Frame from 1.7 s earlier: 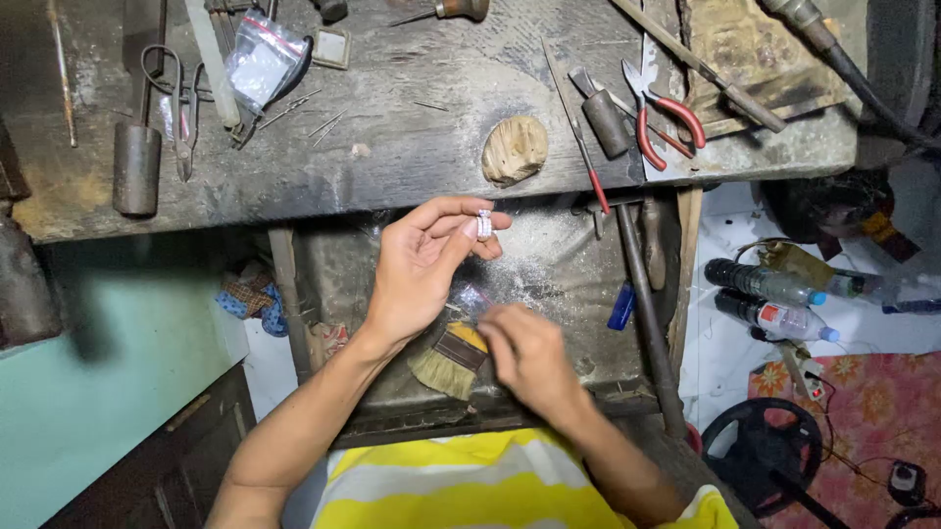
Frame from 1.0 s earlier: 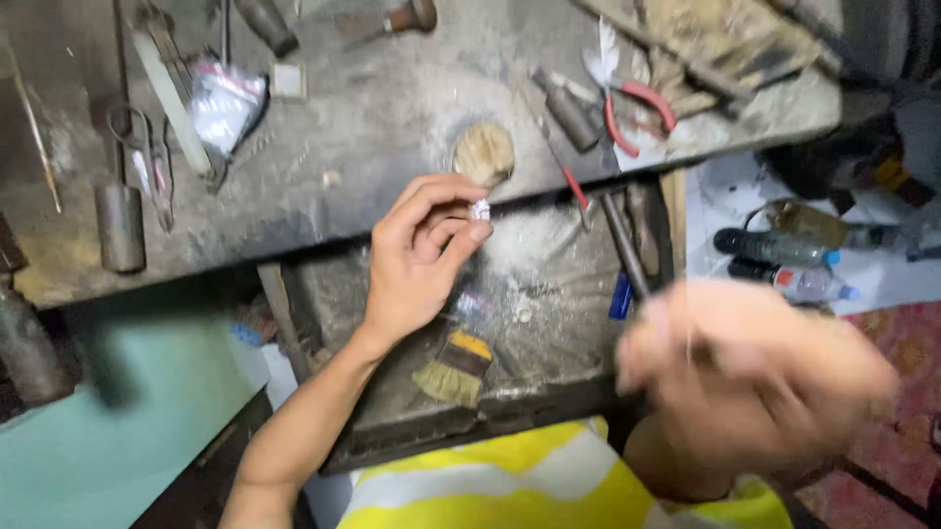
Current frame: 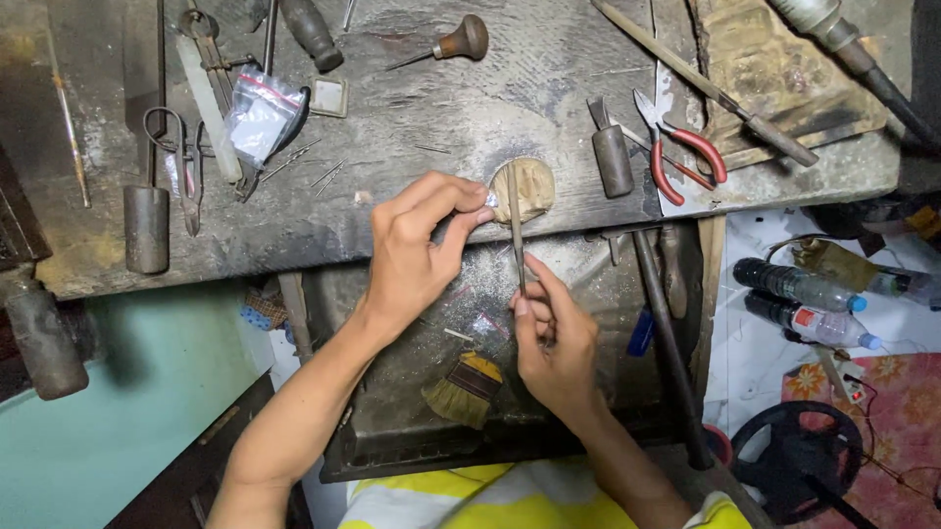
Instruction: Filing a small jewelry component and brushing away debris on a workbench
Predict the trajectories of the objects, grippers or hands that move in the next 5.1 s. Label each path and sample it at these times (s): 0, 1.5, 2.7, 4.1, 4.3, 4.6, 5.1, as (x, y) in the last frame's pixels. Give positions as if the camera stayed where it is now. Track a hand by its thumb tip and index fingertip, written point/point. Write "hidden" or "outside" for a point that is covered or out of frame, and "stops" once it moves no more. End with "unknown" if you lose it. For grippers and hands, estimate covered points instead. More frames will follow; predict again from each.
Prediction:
red-handled needle file: (519, 253) (496, 211) (519, 214) (507, 272) (503, 204) (507, 257) (496, 200)
right hand: (527, 303)/(533, 253) (509, 267)/(494, 234) (529, 269)/(532, 230) (516, 324)/(511, 289) (518, 268)/(516, 232) (517, 304)/(514, 271) (512, 257)/(505, 227)

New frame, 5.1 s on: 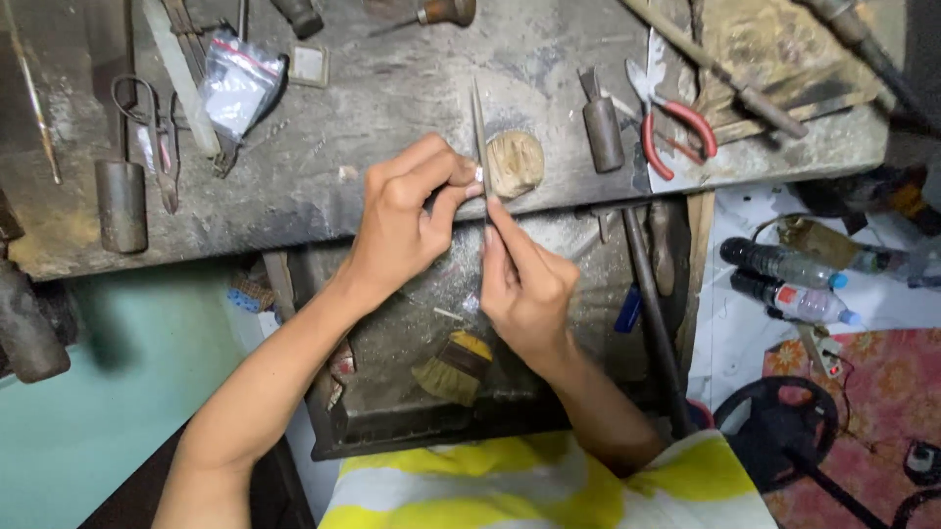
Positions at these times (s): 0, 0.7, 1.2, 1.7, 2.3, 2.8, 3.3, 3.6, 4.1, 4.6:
small silver ring: (478, 173) (479, 173) (478, 173) (479, 175) (480, 207) (477, 274) (478, 297) (472, 294) (436, 283) (449, 301)
red-handled needle file: (484, 173) (498, 253) (494, 235) (485, 183) (562, 174) (572, 203) stops
yellow and brown flat brush: (454, 366) (454, 366) (454, 366) (454, 366) (454, 366) (454, 366) (561, 337) (582, 305) (524, 293) (523, 310)
left hand: (480, 178)/(464, 193) (483, 179)/(464, 189) (483, 180)/(466, 190) (482, 180)/(465, 190) (485, 209)/(486, 195) (485, 276)/(478, 267) (485, 298)/(478, 276) (476, 296)/(474, 277) (429, 287)/(444, 276) (458, 306)/(466, 295)
right hand: (500, 233)/(493, 202) (506, 300)/(511, 266) (508, 282)/(505, 250) (497, 239)/(490, 215) (576, 193)/(578, 188) (455, 390)/(474, 326) (551, 355)/(593, 333) (585, 312)/(629, 293) (530, 302)/(546, 284) (520, 313)/(548, 297)

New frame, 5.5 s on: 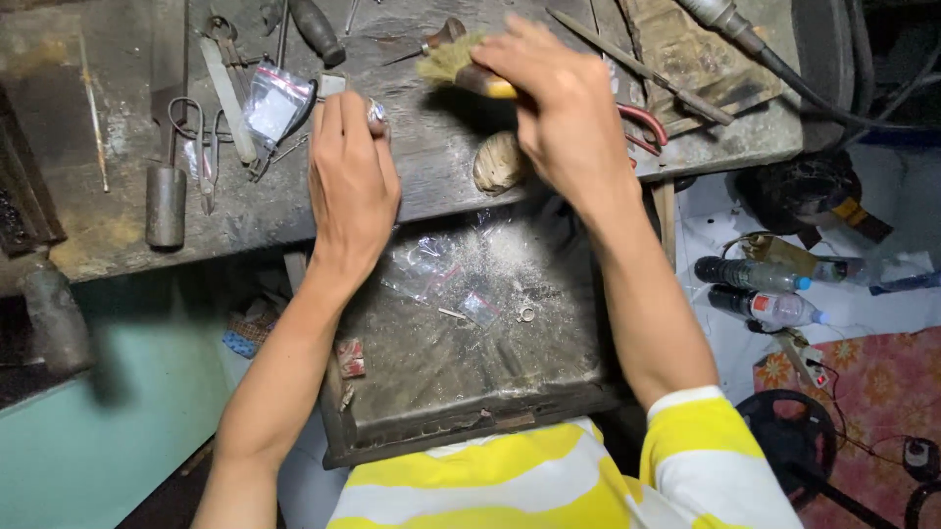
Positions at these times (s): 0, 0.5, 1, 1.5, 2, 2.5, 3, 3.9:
small silver ring: (376, 113) (368, 241) (374, 292) (384, 299) (389, 306) (388, 299) (437, 298) (502, 197)
yellow and brown flat brush: (470, 73) (459, 77) (433, 117) (405, 158) (378, 217) (477, 228) (533, 293) (513, 359)
left hand: (362, 135)/(368, 137) (373, 244)/(367, 250) (376, 296)/(376, 297) (392, 307)/(384, 310) (397, 313)/(388, 315) (394, 305)/(389, 303) (423, 289)/(447, 298) (507, 205)/(507, 183)
right hand: (539, 114)/(476, 48) (450, 96)/(439, 72) (456, 188)/(426, 147) (435, 156)/(432, 168) (405, 206)/(396, 218) (488, 249)/(474, 226) (528, 304)/(541, 290) (524, 363)/(505, 322)

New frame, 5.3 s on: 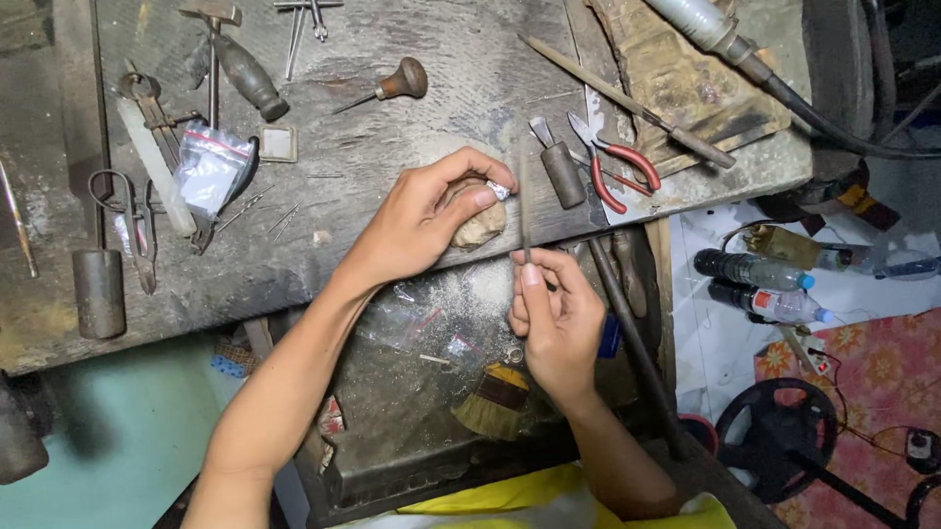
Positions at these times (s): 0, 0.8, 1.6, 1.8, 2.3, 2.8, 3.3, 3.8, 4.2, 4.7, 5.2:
red-handled needle file: (525, 232) (511, 241) (509, 257) (510, 183) (503, 247) (514, 173) (501, 233) (509, 218) (514, 238) (519, 220) (508, 185)
right hand: (528, 279)/(515, 254) (509, 295)/(515, 253) (504, 303)/(517, 262) (509, 240)/(514, 198) (493, 299)/(512, 254) (500, 243)/(516, 198) (490, 281)/(508, 237) (500, 276)/(512, 231) (510, 289)/(517, 249) (527, 265)/(523, 229) (531, 232)/(519, 194)

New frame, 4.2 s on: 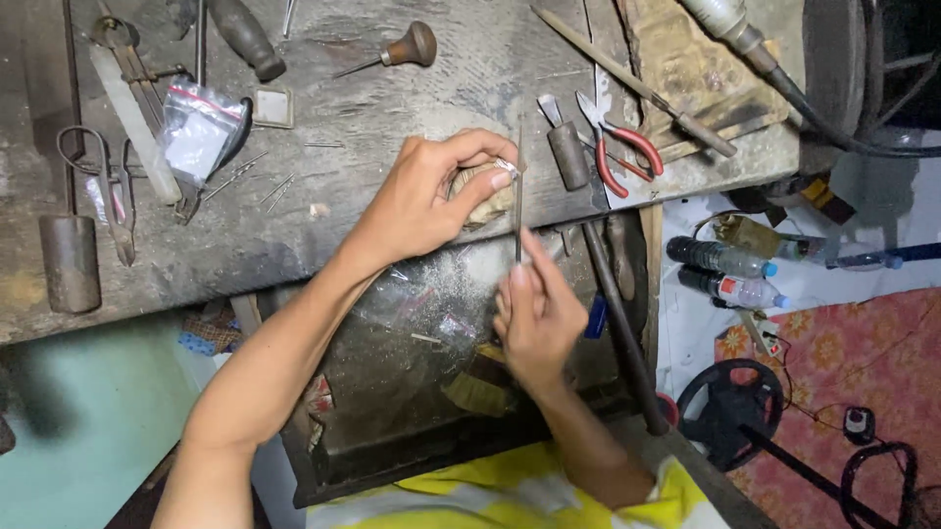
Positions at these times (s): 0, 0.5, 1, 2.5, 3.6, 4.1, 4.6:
red-handled needle file: (519, 220) (524, 202) (516, 167) (535, 226) (521, 229) (517, 221) (519, 157)
right hand: (515, 272)/(524, 231) (532, 248)/(531, 212) (539, 215)/(529, 176) (548, 263)/(542, 223) (519, 274)/(527, 231) (514, 269)/(523, 227) (515, 218)/(524, 174)

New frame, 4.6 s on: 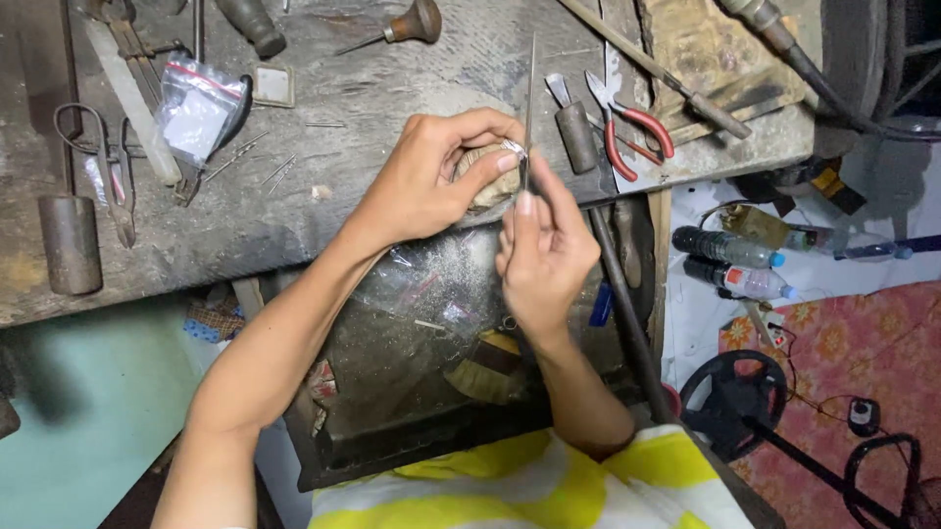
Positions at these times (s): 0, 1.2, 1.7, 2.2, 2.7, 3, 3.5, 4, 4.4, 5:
red-handled needle file: (528, 138) (515, 185) (520, 176) (521, 192) (525, 160) (528, 194) (522, 142) (546, 190) (529, 161) (543, 180)
right hand: (522, 201)/(533, 156) (498, 238)/(524, 190) (506, 232)/(527, 187) (512, 244)/(530, 198) (529, 219)/(535, 179) (535, 241)/(538, 202) (544, 205)/(537, 161) (571, 222)/(555, 191) (559, 196)/(541, 172) (571, 216)/(553, 184)

